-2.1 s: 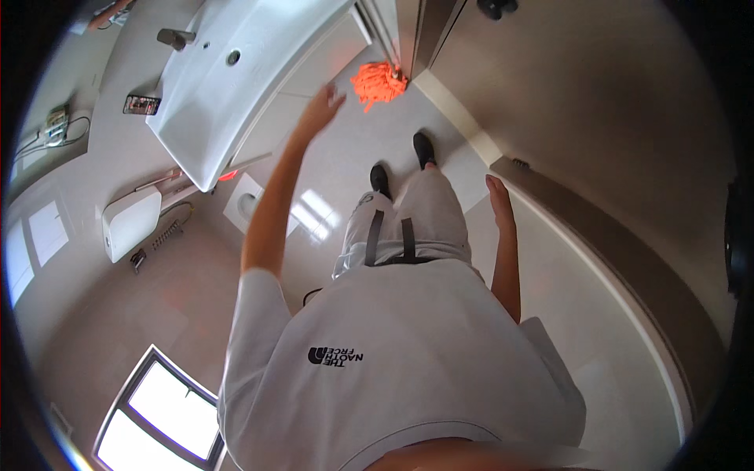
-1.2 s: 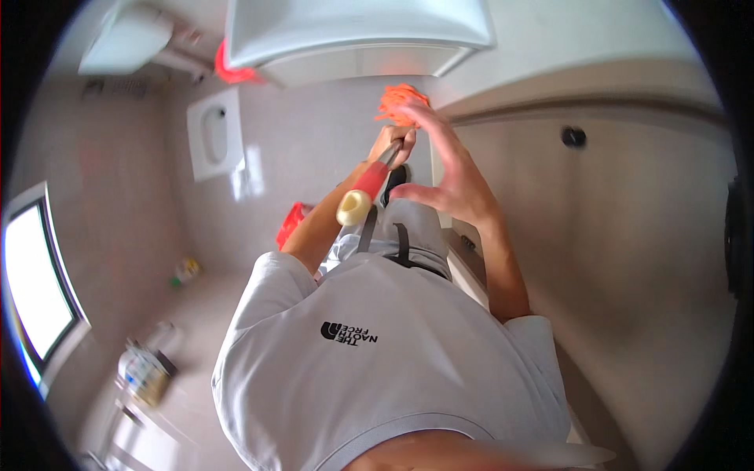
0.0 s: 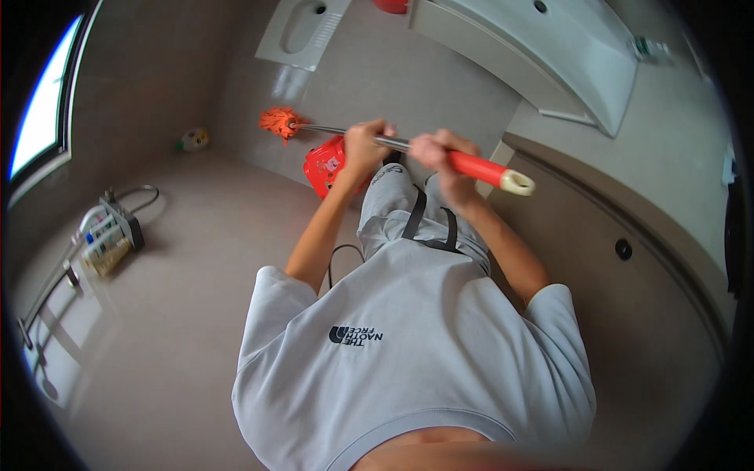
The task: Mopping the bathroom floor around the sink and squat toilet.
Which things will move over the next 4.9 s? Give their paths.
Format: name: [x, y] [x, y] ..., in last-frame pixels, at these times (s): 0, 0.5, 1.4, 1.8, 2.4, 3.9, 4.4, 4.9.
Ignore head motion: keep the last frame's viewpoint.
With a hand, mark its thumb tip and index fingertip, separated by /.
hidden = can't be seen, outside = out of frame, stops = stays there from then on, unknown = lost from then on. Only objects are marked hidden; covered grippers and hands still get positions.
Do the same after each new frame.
orange string mop with metal pole and red grip: [386, 141] [532, 228] [445, 133] [269, 120] [464, 103] [303, 131] [395, 143] [518, 265]
left hand: [392, 129]/[381, 137] [536, 269]/[536, 263] [489, 160]/[487, 158] [255, 117]/[253, 117] [511, 128]/[513, 111] [310, 127]/[307, 123] [388, 152]/[389, 141] [518, 313]/[518, 303]
right hand: [429, 146]/[430, 161] [587, 317]/[576, 324] [590, 194]/[579, 203] [218, 121]/[218, 125] [610, 138]/[602, 145] [304, 138]/[299, 143] [474, 163]/[467, 160] [557, 404]/[559, 399]

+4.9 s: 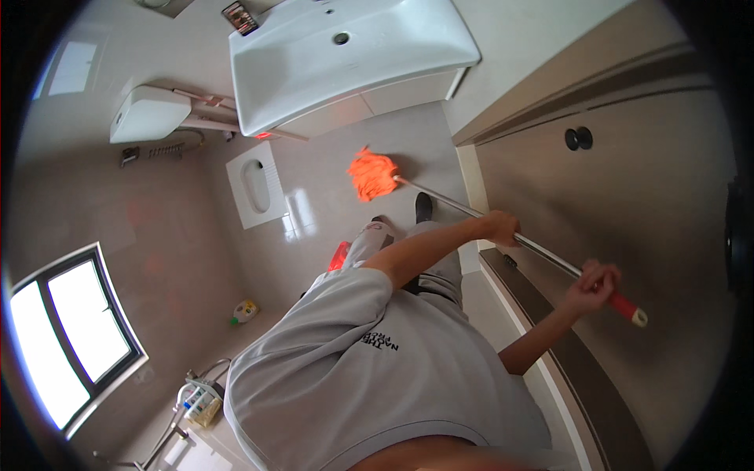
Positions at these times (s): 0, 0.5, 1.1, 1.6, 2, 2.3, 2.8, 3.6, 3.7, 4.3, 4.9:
orange string mop with metal pole and red grip: [478, 214] [443, 205] [272, 274] [368, 208] [478, 202] [493, 215] [451, 228] [478, 242] [488, 246] [464, 241] [309, 250]
left hand: [514, 245]/[511, 239] [491, 226]/[490, 219] [291, 267]/[279, 260] [381, 211]/[376, 200] [509, 224]/[513, 217] [519, 237]/[523, 232] [463, 225]/[465, 220] [471, 236]/[471, 230] [483, 239]/[485, 234] [500, 259]/[503, 256] [319, 248]/[313, 244]
right hand: [606, 272]/[603, 267] [571, 246]/[561, 245] [282, 277]/[278, 279] [433, 181]/[431, 179] [618, 249]/[619, 243] [611, 287]/[609, 283] [508, 265]/[499, 268] [554, 260]/[549, 263] [567, 277]/[561, 281] [576, 319]/[565, 319] [332, 256]/[326, 258]

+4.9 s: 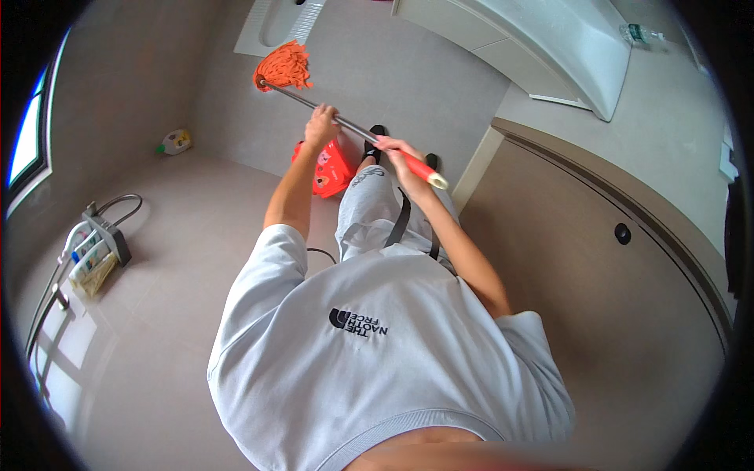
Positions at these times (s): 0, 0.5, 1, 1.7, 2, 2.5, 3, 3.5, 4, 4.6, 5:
orange string mop with metal pole and red grip: [342, 121] [488, 165] [555, 249] [401, 147] [309, 134] [469, 157] [543, 244] [458, 164] [308, 136] [506, 172] [551, 231]
left hand: [337, 122]/[334, 114] [466, 164]/[464, 148] [537, 268]/[536, 262] [394, 149]/[391, 145] [324, 140]/[311, 122] [455, 156]/[463, 141] [532, 270]/[531, 262] [478, 189]/[476, 186] [312, 130]/[309, 127] [488, 164]/[480, 157] [534, 253]/[538, 250]
right hand: [394, 153]/[384, 149] [555, 221]/[550, 219] [595, 350]/[597, 349] [488, 185]/[488, 180] [364, 146]/[357, 145] [564, 213]/[568, 207] [579, 357]/[586, 353] [572, 260]/[570, 252] [364, 166]/[355, 167] [583, 231]/[589, 230] [591, 350]/[598, 348]

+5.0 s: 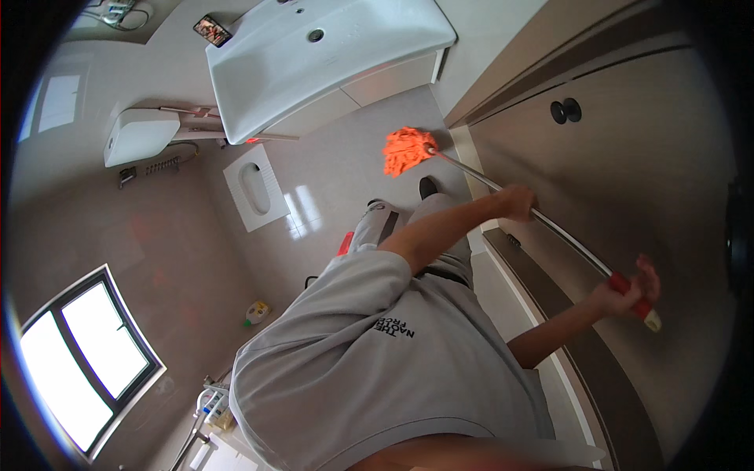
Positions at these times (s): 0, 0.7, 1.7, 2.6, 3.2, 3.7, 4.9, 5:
orange string mop with metal pole and red grip: [501, 191] [335, 216] [446, 171] [375, 194] [288, 259] [379, 190] [374, 188] [341, 200]
left hand: [527, 216]/[533, 207] [350, 209]/[351, 208] [451, 180]/[443, 177] [392, 193]/[391, 192] [305, 248]/[304, 249] [385, 190]/[384, 187] [394, 189]/[394, 185] [361, 198]/[364, 195]
right hand: [636, 277]/[646, 267] [363, 181]/[358, 185] [556, 151]/[561, 153] [445, 170]/[441, 171] [299, 265]/[298, 268] [456, 169]/[455, 163] [441, 143]/[439, 148] [380, 155]/[379, 160]

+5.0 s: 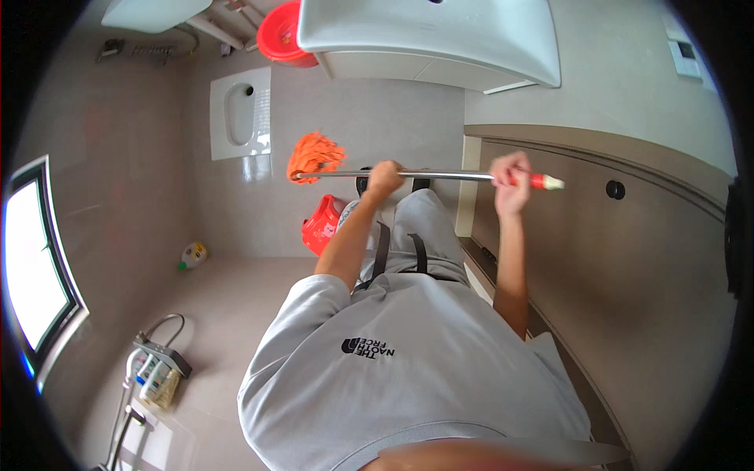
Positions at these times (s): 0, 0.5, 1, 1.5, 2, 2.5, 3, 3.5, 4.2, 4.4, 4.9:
orange string mop with metal pole and red grip: [404, 173] [347, 198] [521, 250] [519, 244] [409, 197] [330, 218] [513, 241] [518, 243] [306, 235] [301, 244] [465, 222]
left hand: [401, 175]/[402, 171] [344, 198]/[335, 194] [493, 241]/[497, 234] [512, 263]/[512, 259] [411, 191]/[409, 188] [328, 208]/[328, 204] [491, 236]/[485, 228] [518, 265]/[515, 256] [314, 224]/[310, 221] [312, 240]/[301, 228] [454, 218]/[448, 208]
right hand: [515, 167]/[509, 169] [433, 192]/[430, 195] [596, 313]/[595, 310] [590, 349]/[598, 343] [528, 206]/[522, 199] [409, 227]/[401, 219] [601, 302]/[597, 299] [608, 344]/[607, 341] [367, 232]/[359, 235] [370, 238]/[363, 243] [602, 260]/[603, 261]

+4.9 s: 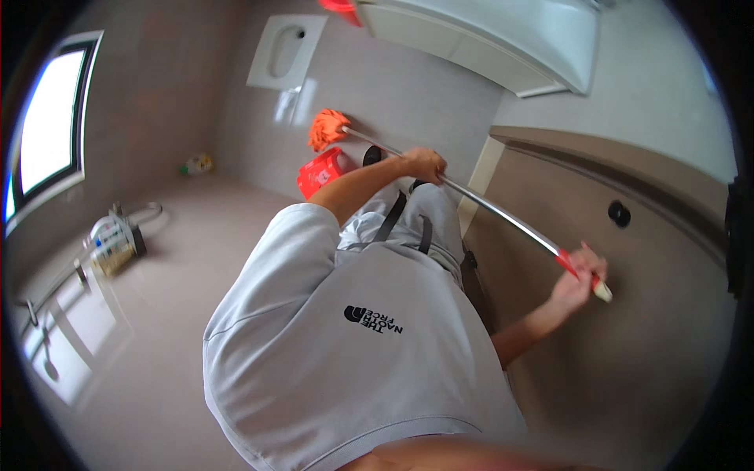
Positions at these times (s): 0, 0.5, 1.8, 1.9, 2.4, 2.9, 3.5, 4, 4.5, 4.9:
orange string mop with metal pole and red grip: [443, 178] [527, 220] [348, 115] [387, 126] [519, 216] [481, 187] [277, 140] [431, 148] [527, 236] [485, 190]
left hand: [440, 184]/[439, 174] [525, 255]/[525, 246] [352, 139]/[357, 111] [388, 141]/[395, 124] [511, 245]/[509, 235] [472, 192]/[472, 187] [293, 148]/[284, 134] [422, 153]/[421, 146] [516, 265]/[520, 263] [499, 215]/[496, 211]
right hand: [585, 266]/[586, 269] [588, 403]/[593, 401] [455, 122]/[454, 113] [515, 156]/[524, 149] [596, 381]/[594, 384] [586, 284]/[587, 276] [299, 157]/[291, 158] [550, 189]/[555, 189] [575, 399]/[577, 404] [601, 334]/[604, 338]

